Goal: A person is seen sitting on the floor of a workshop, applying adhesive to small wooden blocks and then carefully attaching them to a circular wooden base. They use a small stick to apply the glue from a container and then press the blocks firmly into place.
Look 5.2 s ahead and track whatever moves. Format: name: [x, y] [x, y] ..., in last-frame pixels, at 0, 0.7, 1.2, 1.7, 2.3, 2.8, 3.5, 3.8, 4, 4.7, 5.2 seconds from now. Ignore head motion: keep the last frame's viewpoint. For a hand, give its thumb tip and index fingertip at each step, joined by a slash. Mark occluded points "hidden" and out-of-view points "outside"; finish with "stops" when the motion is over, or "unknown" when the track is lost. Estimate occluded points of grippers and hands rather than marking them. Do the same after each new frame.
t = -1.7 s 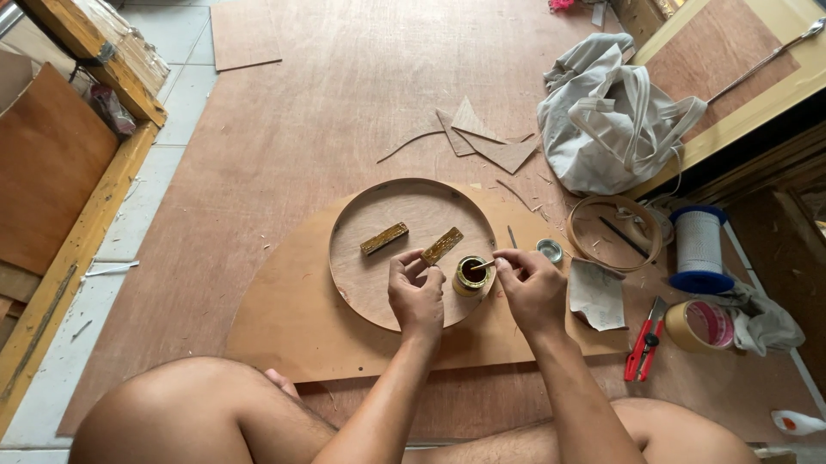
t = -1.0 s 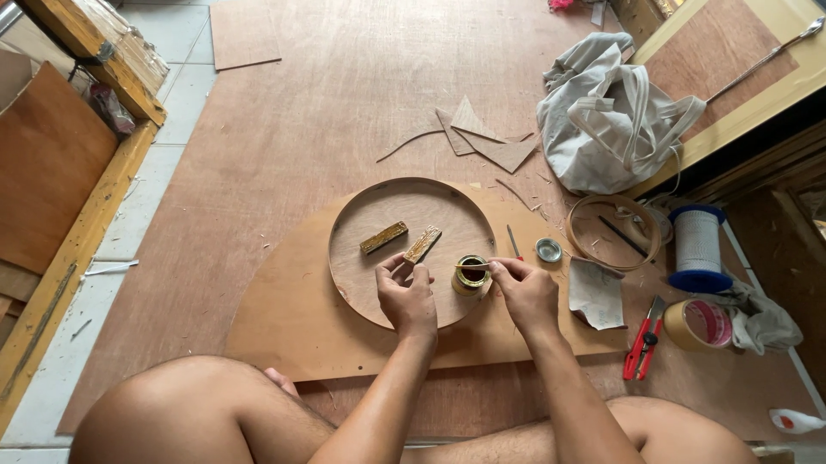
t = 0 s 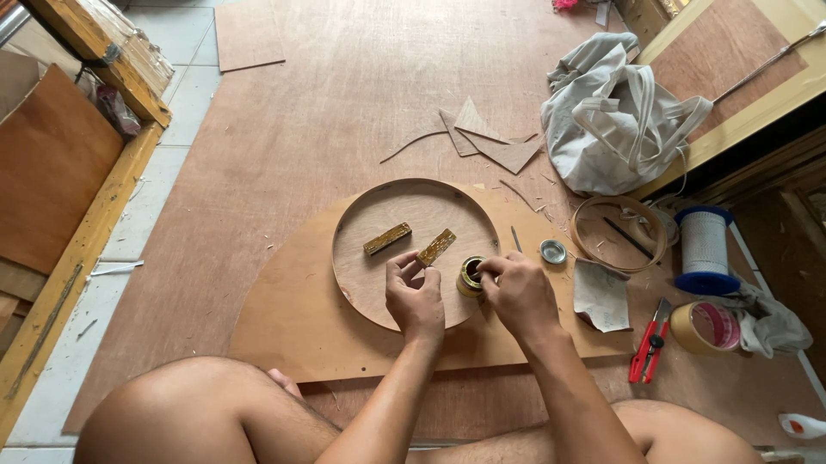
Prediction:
small wooden block with glued face: [436, 247] [442, 250] [466, 250] [464, 249] [469, 251] [473, 251] [479, 256] stops
thin wooden glue stick: [479, 271] [523, 226] [499, 241] [495, 248] [508, 247] [494, 255] [488, 256] [490, 257] [499, 253] [482, 264] [505, 253]
left hand: [430, 272]/[418, 255] [436, 275]/[426, 258] [460, 273]/[450, 256] [459, 273]/[448, 258] [460, 277]/[451, 259] [463, 277]/[455, 258] [470, 279]/[463, 259] stops
right hand: [484, 273]/[478, 270] [548, 233]/[543, 222] [514, 249]/[516, 244] [508, 258]/[510, 253] [521, 258]/[522, 255] [504, 265]/[506, 261] [499, 267]/[499, 263] [501, 267]/[500, 265] [509, 263]/[511, 259] [493, 276]/[494, 269] [506, 263]/[509, 260]

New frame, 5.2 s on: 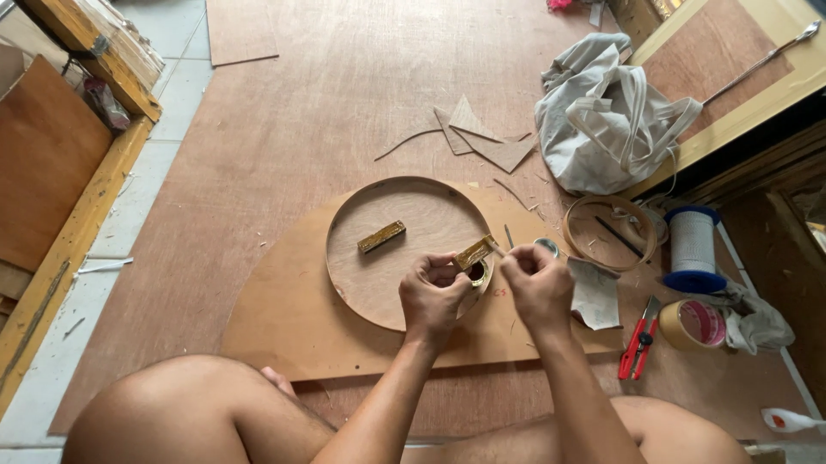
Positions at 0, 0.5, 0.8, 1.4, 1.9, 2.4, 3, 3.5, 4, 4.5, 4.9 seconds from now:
thin wooden glue stick: [499, 251] [498, 250] [512, 244] [483, 259] [489, 261] [505, 249] [479, 283] [505, 258] [515, 257] [475, 269] [506, 250]
right hand: [500, 261]/[503, 258] [507, 263]/[509, 260] [529, 250]/[526, 245] [496, 269]/[496, 263] [495, 268]/[496, 261] [509, 262]/[510, 259] [485, 281]/[486, 278] [504, 267]/[506, 265] [520, 267]/[522, 266] [485, 281]/[487, 274] [513, 266]/[514, 263]

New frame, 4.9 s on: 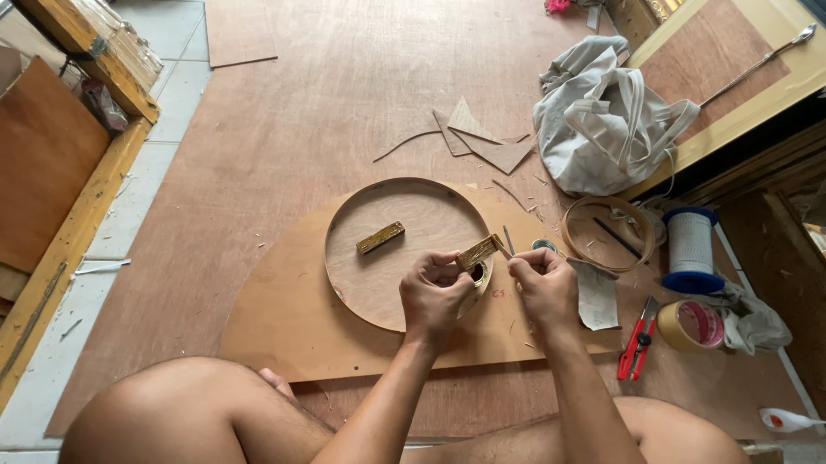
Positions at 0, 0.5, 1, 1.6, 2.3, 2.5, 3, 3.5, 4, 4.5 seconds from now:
small wooden block with glued face: [479, 251] [485, 259] [440, 222] [417, 265] stops
thin wooden glue stick: [505, 250] [511, 254] [530, 236] [523, 238] [531, 318] [539, 314] [564, 254] [553, 249] [547, 248] hidden
small yellow glue can: [476, 276] [476, 276] [476, 276] [476, 276] [464, 263] [461, 263] [481, 280] stops
round metal can lid: [543, 249] [543, 249] [543, 249] [543, 249] [543, 249] [543, 249] [543, 249] [543, 249] [547, 251] [540, 232]
left hand: [467, 277]/[463, 257] [474, 279]/[474, 256] [440, 251]/[426, 235] [425, 292]/[415, 257] [472, 286]/[447, 254] [470, 287]/[443, 257] [486, 306]/[464, 270] stops
right hand: [511, 266]/[512, 263] [515, 266]/[516, 267] [534, 253]/[537, 249] [530, 254]/[528, 251] [525, 322]/[526, 314] [529, 324]/[532, 313] [576, 269]/[571, 260] [565, 260]/[568, 258] [533, 254]/[554, 235] [524, 244]/[539, 226]

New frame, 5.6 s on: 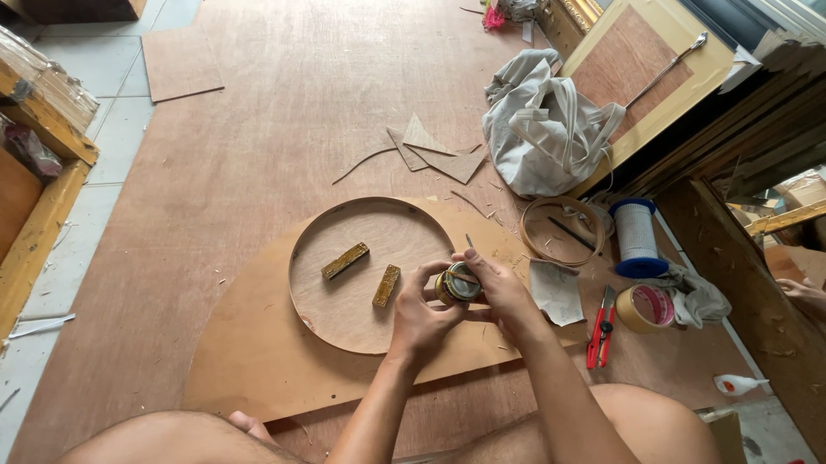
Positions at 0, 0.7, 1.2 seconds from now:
left hand: [466, 304]/[450, 264] [457, 279]/[442, 270] [476, 282]/[453, 272]

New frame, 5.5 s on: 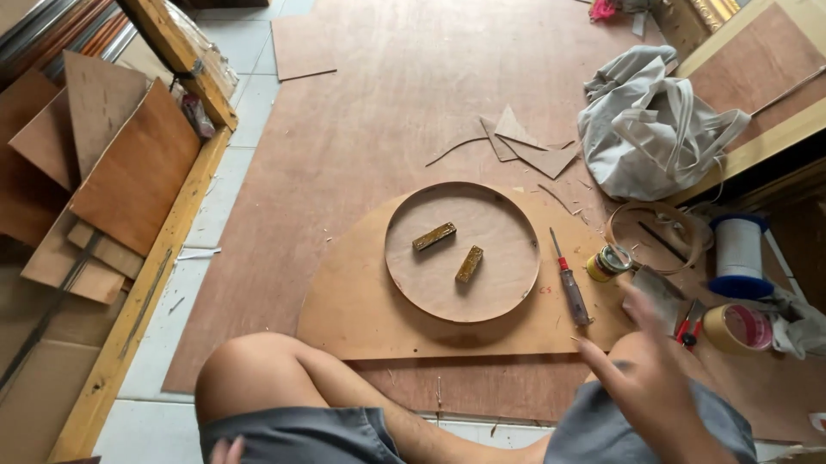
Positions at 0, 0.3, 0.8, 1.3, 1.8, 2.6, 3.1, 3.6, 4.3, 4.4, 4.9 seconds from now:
small wooden block with glued face: [470, 264] [470, 264] [470, 264] [464, 258] [466, 261] [462, 283] [456, 293] stops
right hand: [583, 351]/[625, 294] [455, 293]/[483, 224] [454, 282]/[481, 220] [461, 274]/[490, 201] [464, 274]/[481, 201] [474, 291]/[472, 274] [470, 306]/[468, 287] stops

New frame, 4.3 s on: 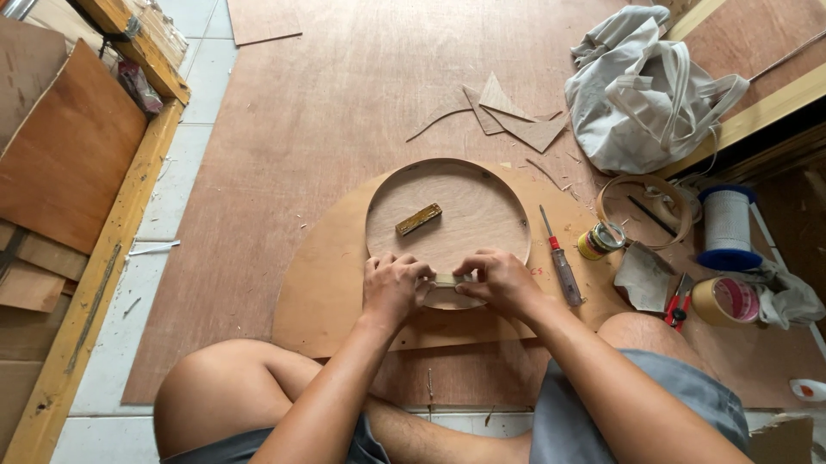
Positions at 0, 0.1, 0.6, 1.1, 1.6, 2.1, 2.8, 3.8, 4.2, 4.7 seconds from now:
left hand: [427, 286]/[427, 281] [427, 286]/[427, 281] [426, 287]/[426, 282] [427, 286]/[425, 281] [427, 285]/[425, 282] [425, 286]/[426, 281] [426, 287]/[426, 282] [423, 298]/[434, 285] [388, 224]/[379, 211] [417, 229]/[406, 215]
right hand: [459, 289]/[458, 277] [459, 289]/[457, 277] [457, 290]/[457, 276] [454, 289]/[454, 275] [457, 290]/[453, 276] [459, 293]/[454, 277] [458, 291]/[453, 276] [471, 305]/[458, 291] [495, 218]/[493, 196] [473, 192]/[470, 186]

